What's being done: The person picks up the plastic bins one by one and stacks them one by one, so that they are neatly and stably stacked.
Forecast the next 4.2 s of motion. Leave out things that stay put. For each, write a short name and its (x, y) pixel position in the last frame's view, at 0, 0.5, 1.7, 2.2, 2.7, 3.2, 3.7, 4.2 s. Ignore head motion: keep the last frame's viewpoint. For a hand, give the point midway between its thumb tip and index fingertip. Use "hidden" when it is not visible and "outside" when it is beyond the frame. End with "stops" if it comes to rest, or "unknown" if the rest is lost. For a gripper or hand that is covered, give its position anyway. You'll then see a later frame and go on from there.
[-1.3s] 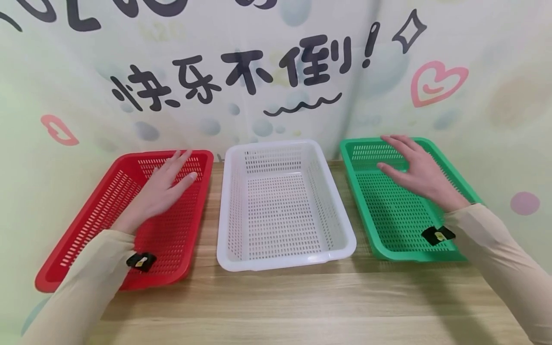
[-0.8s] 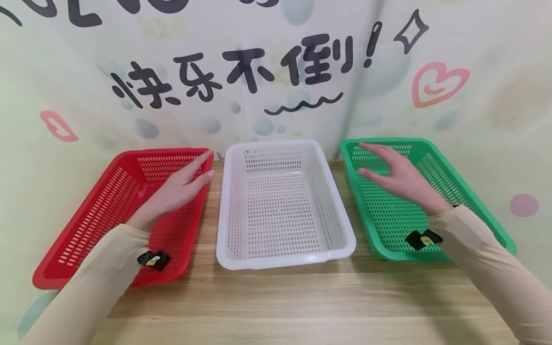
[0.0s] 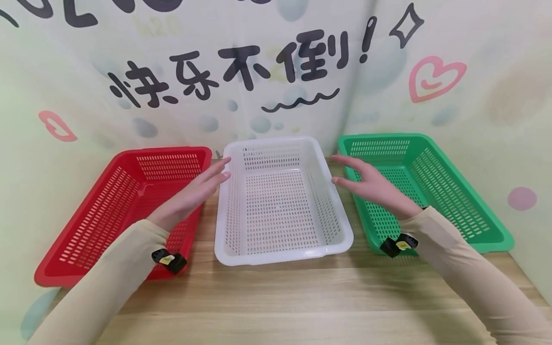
white perforated plastic bin: (279, 199) (279, 199) (281, 194) (288, 193) (296, 190) (304, 186) (318, 186) (330, 175)
left hand: (230, 167) (231, 176) (221, 179) (226, 178) (232, 175) (237, 170) (250, 168) (257, 155)
right hand: (331, 168) (322, 175) (333, 176) (341, 175) (351, 172) (362, 169) (377, 170) (395, 160)

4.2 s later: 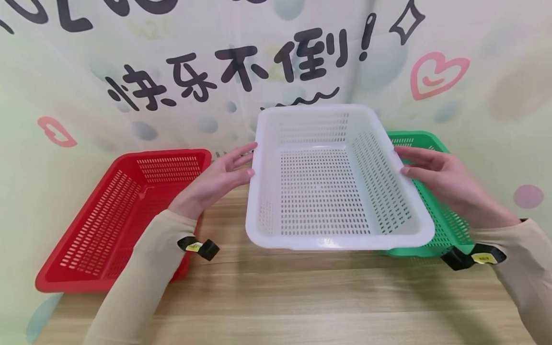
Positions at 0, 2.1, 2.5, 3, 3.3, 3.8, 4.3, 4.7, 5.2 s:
white perforated plastic bin: (329, 176) (432, 161) (432, 170) (426, 186) (415, 193) stops
left hand: (256, 157) (352, 148) (359, 160) (358, 180) (344, 191) (314, 199) (288, 191) (268, 187) (246, 183)
right hand: (396, 160) (498, 144) (495, 152) (493, 164) (492, 166) (458, 164) (421, 160) (389, 161) (355, 167)

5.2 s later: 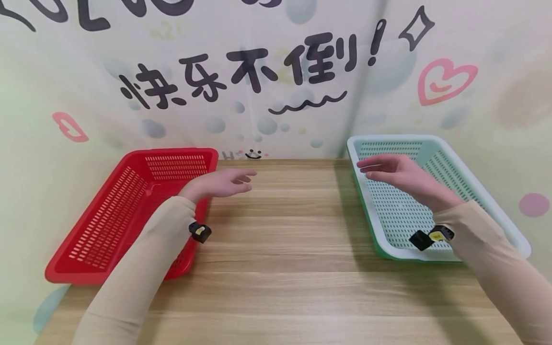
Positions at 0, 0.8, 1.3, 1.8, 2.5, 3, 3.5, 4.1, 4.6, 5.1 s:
red perforated plastic bin: (146, 215) (146, 215) (146, 215) (146, 215) (146, 215) (146, 215) (147, 214) (178, 209) (197, 208) (209, 207)
left hand: (253, 182) (214, 179) (187, 181) (163, 186) (126, 182) (96, 191) (98, 202) (125, 204) (140, 199) (154, 199)
right hand: (360, 170) (313, 182) (286, 187) (261, 200) (224, 212) (203, 206) (202, 207) (235, 194) (252, 188) (263, 185)

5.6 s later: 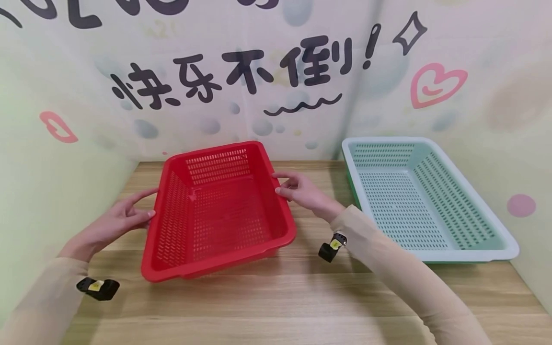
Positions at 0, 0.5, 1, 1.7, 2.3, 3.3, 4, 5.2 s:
red perforated plastic bin: (216, 209) (226, 204) (238, 198) (255, 188) (267, 188) (300, 185) (335, 172) (403, 161)
left hand: (157, 202) (163, 197) (172, 189) (188, 179) (200, 176) (230, 168) (258, 153) (324, 142)
right hand: (272, 184) (283, 178) (295, 171) (314, 165) (327, 170) (364, 176) (405, 164) (475, 153)

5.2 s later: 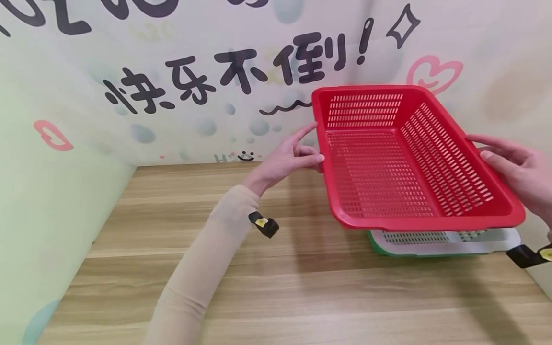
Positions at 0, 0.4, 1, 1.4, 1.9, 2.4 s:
red perforated plastic bin: (400, 156) (422, 159) (428, 173) (415, 190) stops
left hand: (319, 139) (340, 143) (353, 161) (323, 171) (277, 181) (249, 176)
right hand: (472, 146) (492, 145) (494, 155) (481, 171) (460, 161) (406, 155)

